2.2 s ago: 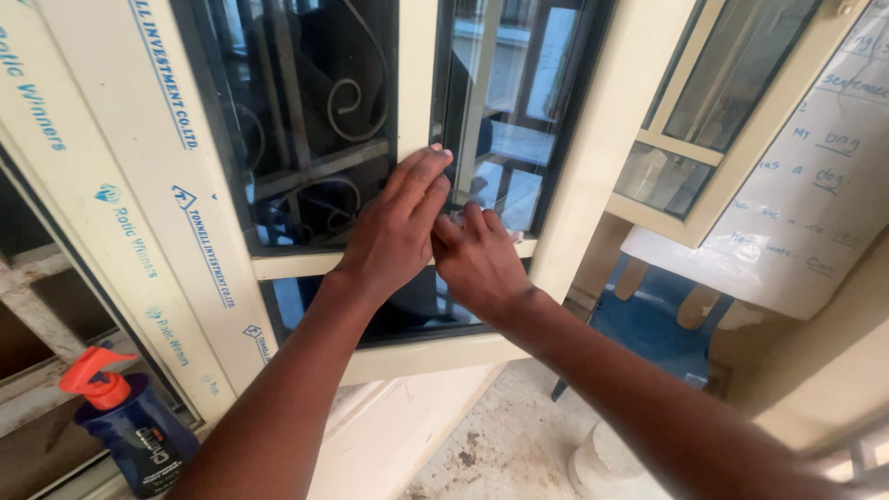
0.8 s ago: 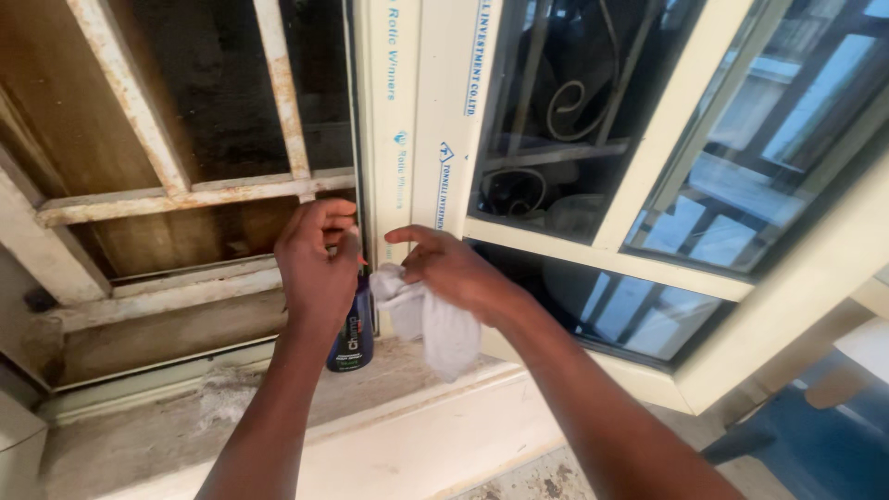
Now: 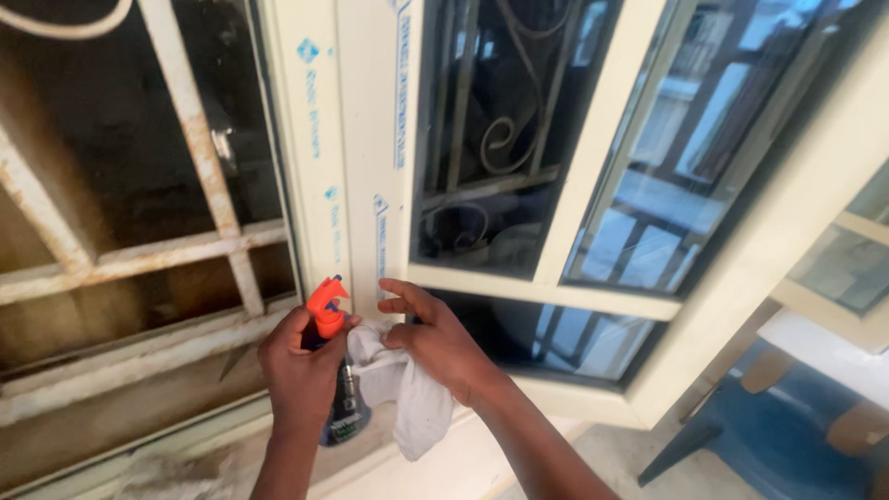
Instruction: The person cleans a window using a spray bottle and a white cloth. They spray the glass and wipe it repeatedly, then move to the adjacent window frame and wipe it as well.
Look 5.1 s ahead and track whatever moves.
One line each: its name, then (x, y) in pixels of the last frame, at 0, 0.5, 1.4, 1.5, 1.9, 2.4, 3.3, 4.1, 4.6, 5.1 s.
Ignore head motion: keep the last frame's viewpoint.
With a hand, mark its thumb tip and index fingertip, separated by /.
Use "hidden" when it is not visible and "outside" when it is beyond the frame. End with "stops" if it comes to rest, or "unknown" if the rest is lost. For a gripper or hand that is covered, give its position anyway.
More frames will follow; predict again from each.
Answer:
dark blue spray bottle with orange trigger: (342, 375) (521, 199) outside outside outside outside outside outside outside outside
white cloth: (406, 389) (617, 247) outside outside outside outside outside outside outside outside
left hand: (351, 325)/(339, 303) (564, 104)/(545, 60) outside outside outside outside outside outside outside outside
right hand: (391, 341)/(382, 287) (642, 171)/(617, 101) outside outside outside outside outside outside outside outside

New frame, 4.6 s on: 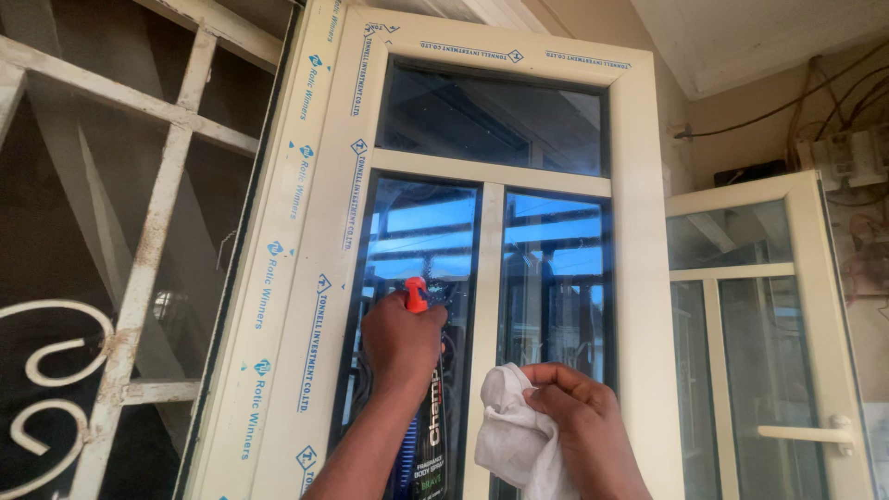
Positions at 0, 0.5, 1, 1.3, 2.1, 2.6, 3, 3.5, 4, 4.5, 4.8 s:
dark blue spray bottle with orange trigger: (429, 410) (426, 373) (411, 366) (394, 354) (397, 375) (398, 414) (383, 404) (383, 427) (386, 447) (374, 486) (360, 486)
white cloth: (521, 435) (485, 405) (473, 406) (465, 411) (470, 416) (478, 433) (480, 438) (470, 452) (474, 454) (498, 453) (491, 432)
left hand: (438, 308)/(430, 316) (441, 269)/(430, 278) (418, 261)/(410, 273) (397, 248)/(380, 256) (407, 271)/(403, 278) (415, 306)/(410, 310) (389, 295)/(370, 296) (398, 315)/(382, 321) (415, 338)/(402, 340) (391, 365)/(374, 360) (384, 365)/(376, 374)
right hand: (535, 386)/(517, 384) (495, 349)/(480, 345) (480, 344)/(461, 342) (472, 352)/(454, 350) (476, 358)/(459, 355) (479, 365)/(463, 364) (479, 368)/(465, 369) (472, 376)/(454, 368) (478, 381)/(458, 373) (500, 379)/(483, 360) (515, 376)/(499, 340)

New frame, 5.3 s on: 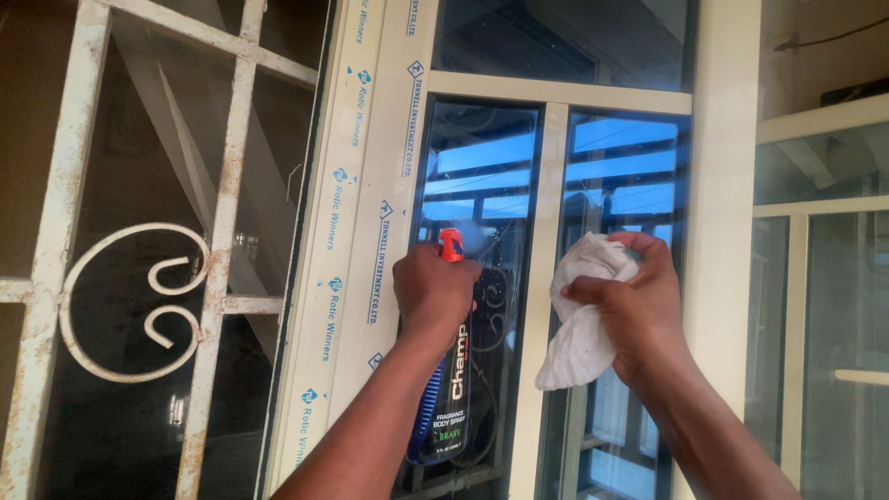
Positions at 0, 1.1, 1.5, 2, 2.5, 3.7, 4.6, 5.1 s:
dark blue spray bottle with orange trigger: (449, 364) (443, 383) (443, 395) (419, 391) (394, 403) outside outside outside
white cloth: (586, 306) (503, 199) (523, 317) (496, 265) (481, 277) (476, 422) outside outside
left hand: (474, 266)/(464, 272) (479, 294)/(466, 286) (479, 302)/(462, 302) (449, 297)/(443, 295) (428, 312)/(422, 304) (424, 447)/(415, 431) outside outside
right hand: (569, 283)/(614, 238) (517, 225)/(498, 191) (515, 363)/(477, 331) (515, 280)/(485, 252) (465, 308)/(424, 271) (480, 447)/(436, 423) outside outside

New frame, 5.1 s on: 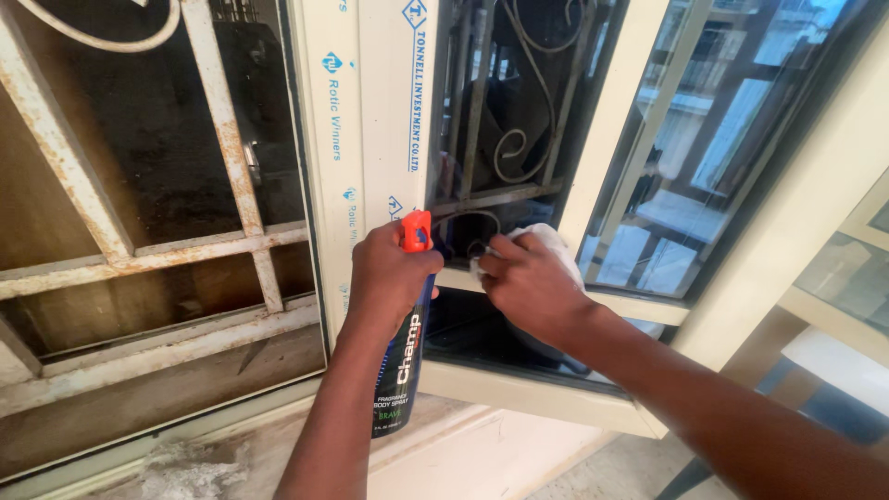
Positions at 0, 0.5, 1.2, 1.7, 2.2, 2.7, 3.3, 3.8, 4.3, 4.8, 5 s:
dark blue spray bottle with orange trigger: (403, 336) (430, 337) (500, 348) (481, 364) (439, 361) (428, 371) (452, 372) (452, 369) (459, 357) (533, 379) (584, 378)
white cloth: (542, 247) (642, 246) (663, 265) (622, 265) (581, 272) (562, 270) (565, 271) (563, 270) (565, 277) (766, 292) (834, 316)
left hand: (438, 259)/(429, 254) (468, 268)/(458, 260) (546, 284)/(534, 283) (525, 297)/(510, 303) (463, 277)/(449, 284) (447, 283)/(435, 296) (475, 283)/(462, 298) (471, 278)/(454, 298) (483, 268)/(465, 282) (576, 297)/(555, 310) (634, 295)/(609, 306)
right hand: (504, 292)/(491, 278) (628, 211)/(580, 237) (673, 266)/(629, 236) (624, 262)/(597, 227) (583, 270)/(557, 234) (563, 271)/(540, 233) (566, 274)/(544, 234) (562, 272)/(542, 235) (570, 273)/(545, 238) (794, 289)/(804, 243) (865, 312)/(878, 267)

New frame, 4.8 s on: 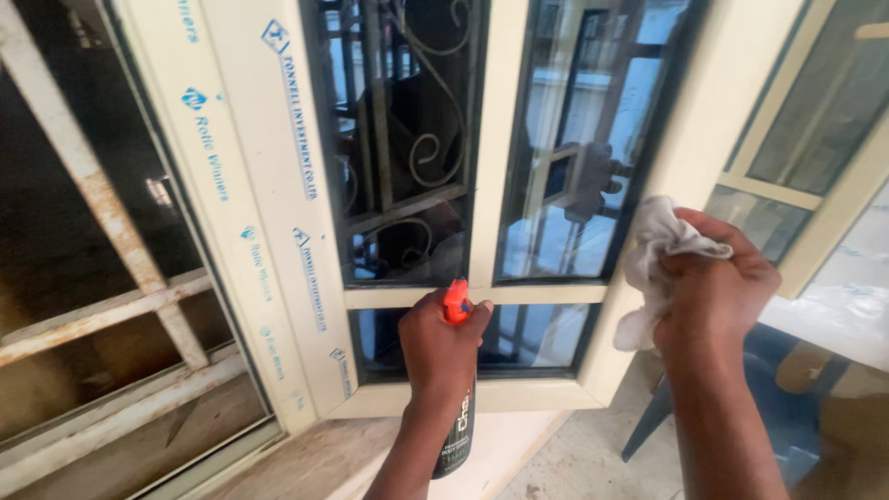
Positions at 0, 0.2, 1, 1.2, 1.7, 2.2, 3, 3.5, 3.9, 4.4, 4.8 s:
dark blue spray bottle with orange trigger: (463, 393) (511, 381) (558, 400) (559, 408) (572, 339) (525, 337) (544, 302) (484, 248) (445, 143) (460, 134) (510, 28)
white cloth: (656, 264) (713, 276) (732, 288) (734, 292) (741, 296) (702, 291) (664, 292) (639, 168) (657, 20) outside outside
left hand: (490, 301)/(473, 318) (543, 288)/(523, 303) (609, 307)/(576, 315) (612, 315)/(576, 308) (611, 324)/(573, 327) (558, 318)/(527, 328) (577, 284)/(550, 285) (532, 108)/(492, 127) outside outside/(499, 2) outside
right hand: (678, 257)/(678, 213) (736, 268)/(739, 226) (752, 283)/(754, 240) (753, 287)/(756, 242) (767, 287)/(765, 245) (727, 282)/(726, 239) (706, 259)/(692, 239) (650, 121)/(661, 80) outside outside outside

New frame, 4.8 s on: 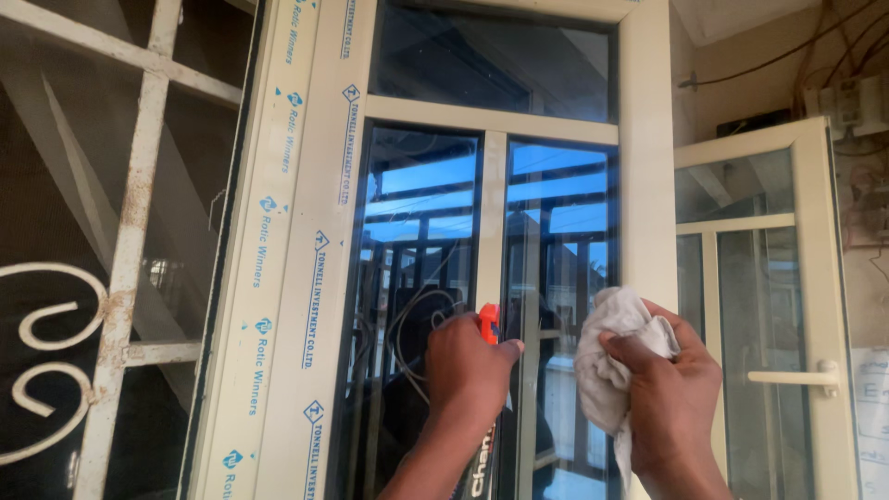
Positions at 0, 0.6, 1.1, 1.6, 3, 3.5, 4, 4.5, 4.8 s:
dark blue spray bottle with orange trigger: (483, 437) (502, 384) (515, 327) (510, 285) (587, 260) (596, 266) (590, 291) (623, 321) (632, 395)
white cloth: (615, 361) (597, 317) (593, 279) (618, 261) (711, 236) (715, 219) (659, 147) (657, 188) (682, 303)
left hand: (517, 342)/(492, 341) (523, 282)/(501, 287) (521, 240)/(507, 236) (524, 186)/(488, 189) (609, 172)/(583, 174) (617, 178)/(600, 181) (627, 201)/(602, 198) (669, 228)/(648, 225) (673, 305)/(660, 305)
right hand: (610, 338)/(628, 307) (589, 304)/(604, 271) (582, 263)/(595, 233) (606, 250)/(616, 221) (695, 241)/(703, 210) (705, 225)/(717, 193) (660, 163)/(662, 134) (685, 200)/(662, 176) (707, 334)/(669, 297)

